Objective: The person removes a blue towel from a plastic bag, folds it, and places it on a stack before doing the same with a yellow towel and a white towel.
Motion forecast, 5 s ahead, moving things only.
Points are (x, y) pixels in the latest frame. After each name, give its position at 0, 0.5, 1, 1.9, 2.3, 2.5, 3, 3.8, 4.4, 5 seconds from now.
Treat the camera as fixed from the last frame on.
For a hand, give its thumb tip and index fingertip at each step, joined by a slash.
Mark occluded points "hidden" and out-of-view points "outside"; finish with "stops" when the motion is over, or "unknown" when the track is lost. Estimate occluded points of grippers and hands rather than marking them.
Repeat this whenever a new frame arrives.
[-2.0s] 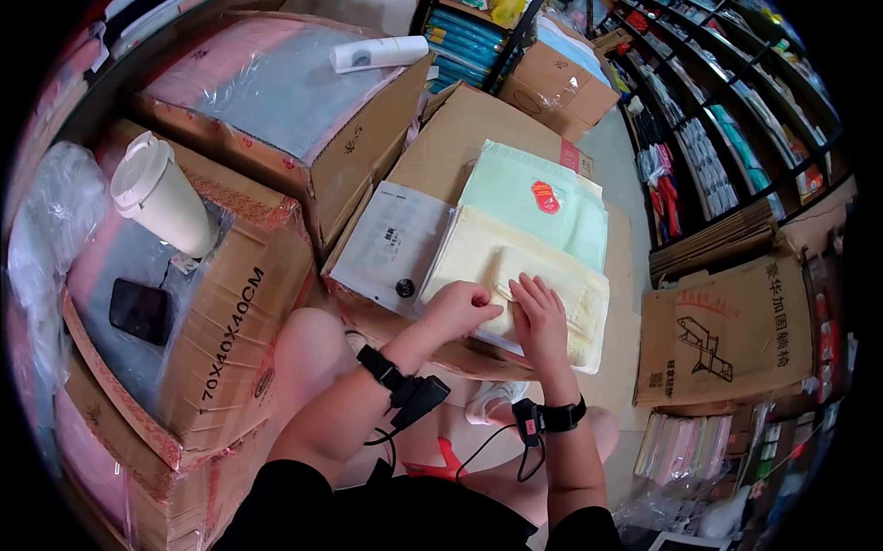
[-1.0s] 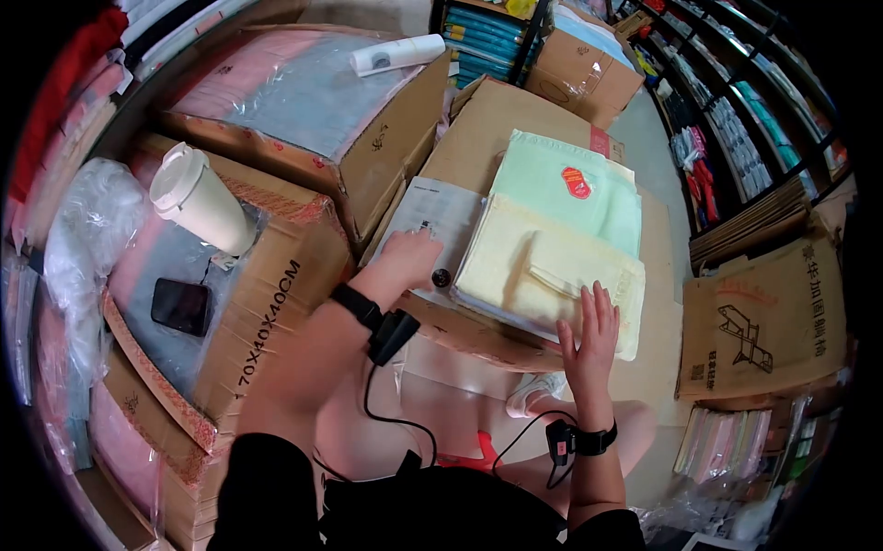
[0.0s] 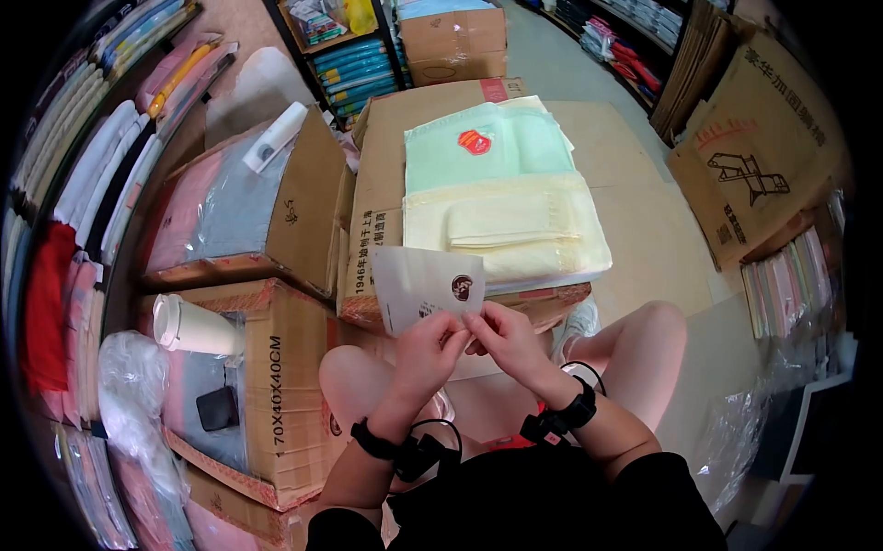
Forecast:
frosted plastic bag with black logo: (429, 287) (448, 299) (444, 301) (441, 307) (445, 274) (447, 280) (475, 319) (425, 300) (390, 310) (397, 306)
left hand: (465, 328)/(456, 333) (459, 326)/(458, 334) (475, 340)/(475, 342) (400, 314)/(401, 320) (465, 327)/(460, 330) (465, 329)/(458, 331) (530, 387)/(523, 387) (409, 342)/(401, 348) (394, 338)/(386, 348) (411, 333)/(403, 343)
right hand: (470, 310)/(469, 326) (477, 322)/(481, 335) (481, 328)/(490, 333) (497, 332)/(510, 341) (471, 344)/(470, 332) (478, 341)/(475, 324) (464, 328)/(439, 301) (480, 348)/(454, 334) (497, 226)/(488, 191) (493, 266)/(489, 206)

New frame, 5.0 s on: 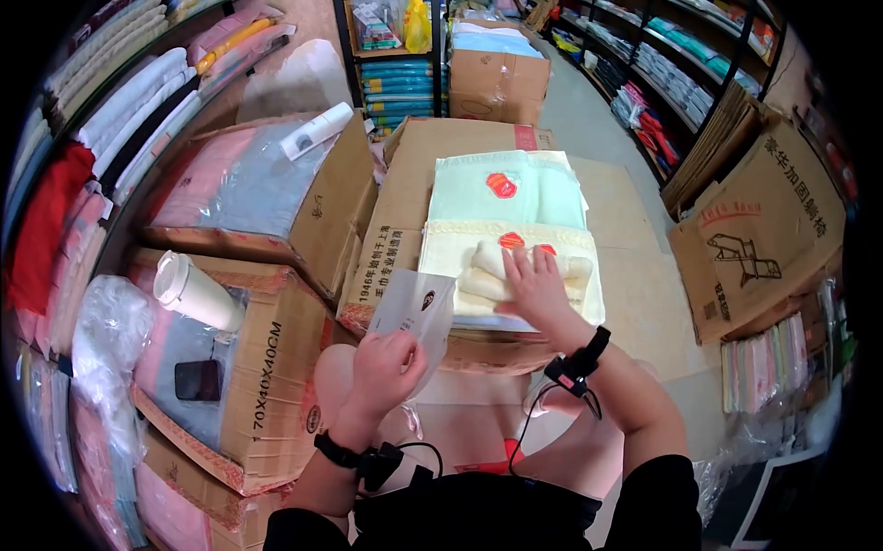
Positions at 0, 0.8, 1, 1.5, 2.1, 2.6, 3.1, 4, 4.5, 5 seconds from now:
folded pale yellow towel: (519, 278) (613, 315) (608, 312) (569, 309) (581, 325) (541, 263) (512, 282) (522, 292) (548, 328) (556, 350)
frosted plastic bag with black logo: (413, 320) (460, 242) (458, 252) (475, 267) (475, 267) (471, 261) (457, 253) (456, 236) (510, 248) (510, 281)
left hand: (420, 347)/(411, 354) (493, 275)/(486, 276) (510, 270)/(504, 268) (561, 337)/(553, 331) (510, 310)/(506, 300) (485, 279)/(480, 278) (466, 271)/(466, 272) (471, 287)/(467, 290) (491, 306)/(466, 280) (471, 312)/(473, 300)
right hand: (499, 302)/(508, 246) (633, 334)/(610, 291) (624, 321)/(603, 283) (572, 300)/(564, 282) (575, 330)/(577, 296) (545, 288)/(563, 246) (517, 302)/(521, 258) (518, 293)/(508, 250) (537, 322)/(532, 266) (548, 352)/(542, 299)

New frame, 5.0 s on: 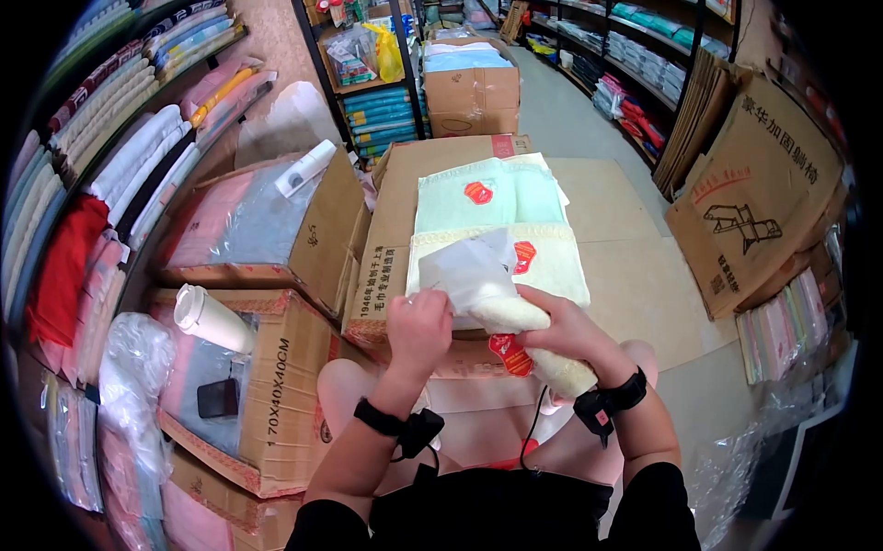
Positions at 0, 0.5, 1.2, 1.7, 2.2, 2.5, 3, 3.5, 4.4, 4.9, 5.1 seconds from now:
folded pale yellow towel: (535, 336) (528, 332) (527, 325) (530, 322) (510, 337) (509, 321) (503, 330) (508, 335) (482, 279) (491, 298) (490, 292)
frosted plastic bag with black logo: (469, 273) (468, 273) (463, 279) (460, 285) (443, 296) (464, 274) (458, 285) (470, 290) (441, 256) (449, 253) (441, 249)
left hand: (446, 308)/(446, 297) (464, 324)/(457, 323) (473, 334)/(475, 320) (489, 354)/(479, 358) (505, 293)/(499, 295) (431, 283)/(413, 287) (459, 324)/(449, 325) (481, 348)/(473, 348) (461, 310)/(457, 303) (474, 286)/(461, 273) (467, 276)/(458, 267)
right hand: (523, 337)/(511, 288) (518, 337)/(519, 278) (517, 325)/(531, 261) (515, 325)/(500, 287) (490, 350)/(454, 321) (502, 326)/(513, 279) (495, 332)/(503, 289) (505, 306)/(489, 295) (467, 286)/(469, 229) (512, 308)/(525, 279) (502, 295)/(514, 270)

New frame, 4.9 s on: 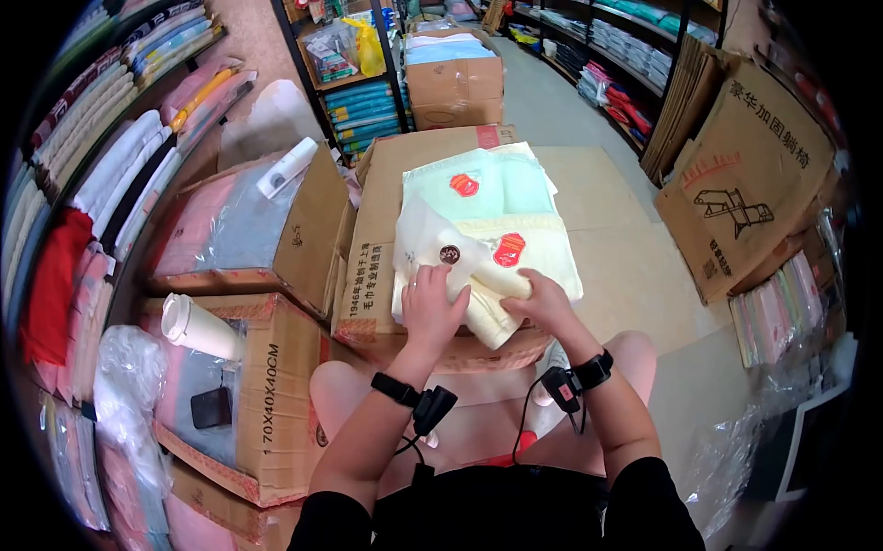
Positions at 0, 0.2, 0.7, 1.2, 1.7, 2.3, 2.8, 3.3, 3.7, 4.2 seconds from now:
folded pale yellow towel: (481, 292) (481, 287) (471, 283) (488, 297) (490, 303) (491, 298) (472, 293) (468, 311) (491, 275) (496, 276)
frosted plastic bag with black logo: (436, 248) (427, 245) (431, 238) (459, 237) (468, 268) (468, 273) (444, 266) (431, 278) (478, 253) (488, 259)
left hand: (464, 281)/(449, 268) (456, 270)/(446, 262) (472, 282)/(474, 268) (456, 308)/(441, 296) (463, 333)/(452, 324) (468, 336)/(465, 335) (464, 309)/(455, 298) (478, 320)/(478, 311) (468, 326)/(449, 312) (479, 334)/(478, 336)
right hand: (504, 302)/(516, 271) (493, 289)/(504, 263) (486, 308)/(484, 277) (514, 299)/(514, 279) (511, 327)/(503, 319) (509, 323)/(503, 313) (495, 343)/(502, 299) (485, 345)/(486, 321) (521, 305)/(516, 292) (521, 302)/(514, 291)

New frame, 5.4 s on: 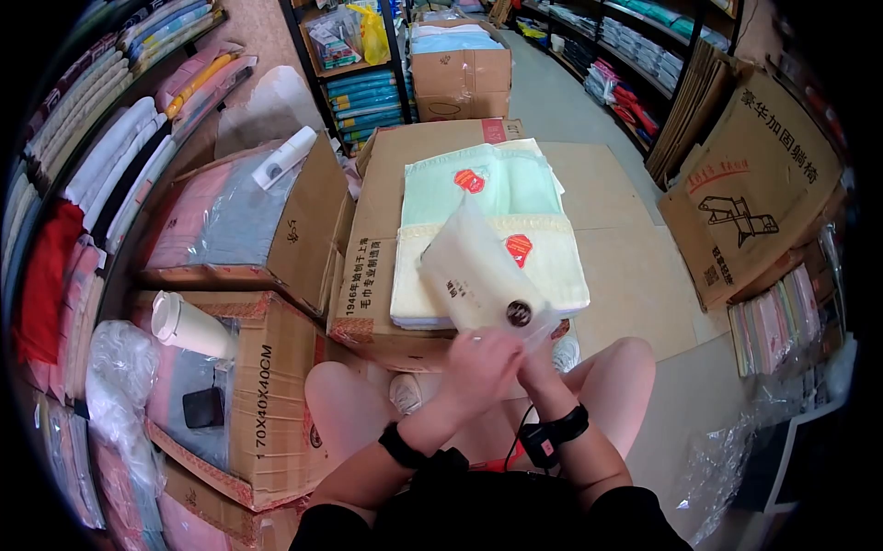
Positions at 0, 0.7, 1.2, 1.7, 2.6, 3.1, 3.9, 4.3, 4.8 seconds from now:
folded pale yellow towel: (488, 285) (497, 296) (486, 321) (489, 319) (466, 271) (467, 268) (452, 261) stops
frosted plastic bag with black logo: (486, 280) (499, 291) (495, 318) (497, 318) (474, 275) (474, 274) (454, 268) stops
left hand: (521, 351)/(516, 344) (497, 377)/(496, 377) (418, 287)/(427, 274) (446, 323)/(444, 303) (395, 260)/(387, 262) (485, 322)/(493, 331) (454, 321)/(466, 319) (480, 310)/(488, 314) (485, 313)/(488, 316)
right hand: (503, 324)/(508, 301) (530, 321)/(525, 308) (539, 322)/(537, 310) (549, 293)/(548, 283) (535, 316)/(525, 311) (553, 266)/(556, 260) (503, 299)/(502, 315) (503, 303)/(506, 317) (502, 310)/(510, 322)

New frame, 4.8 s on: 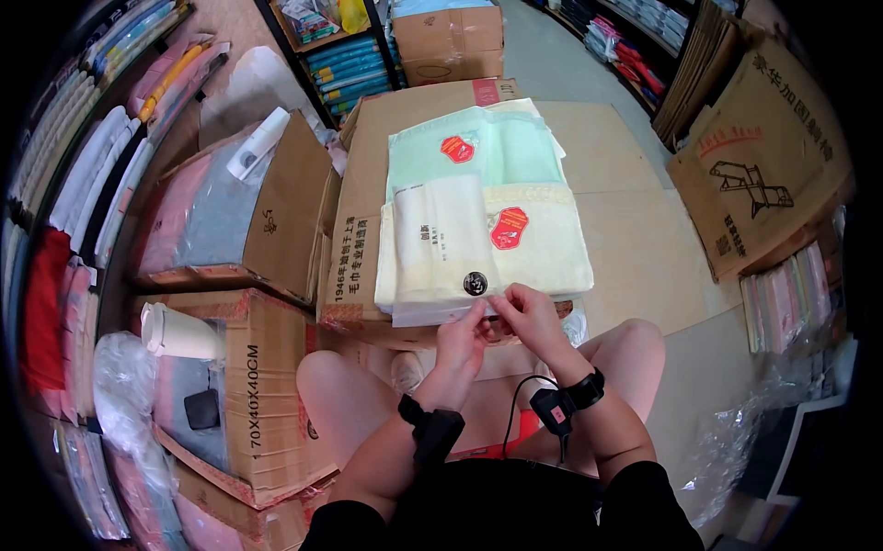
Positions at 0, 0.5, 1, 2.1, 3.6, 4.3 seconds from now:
folded pale yellow towel: (440, 240) (441, 245) (442, 245) (453, 250) (397, 239) (214, 112)
frosted plastic bag with black logo: (441, 248) (444, 252) (442, 253) (458, 257) (394, 239) (214, 111)
left hand: (477, 298)/(481, 301) (471, 303)/(478, 306) (454, 299)/(460, 302) (444, 326)/(456, 332) (348, 271)/(342, 242) (333, 260)/(348, 257)
right hand: (495, 295)/(505, 307) (488, 298)/(488, 303) (483, 299)/(486, 313) (503, 286)/(501, 301) (560, 259)/(537, 270) (535, 264)/(518, 279)

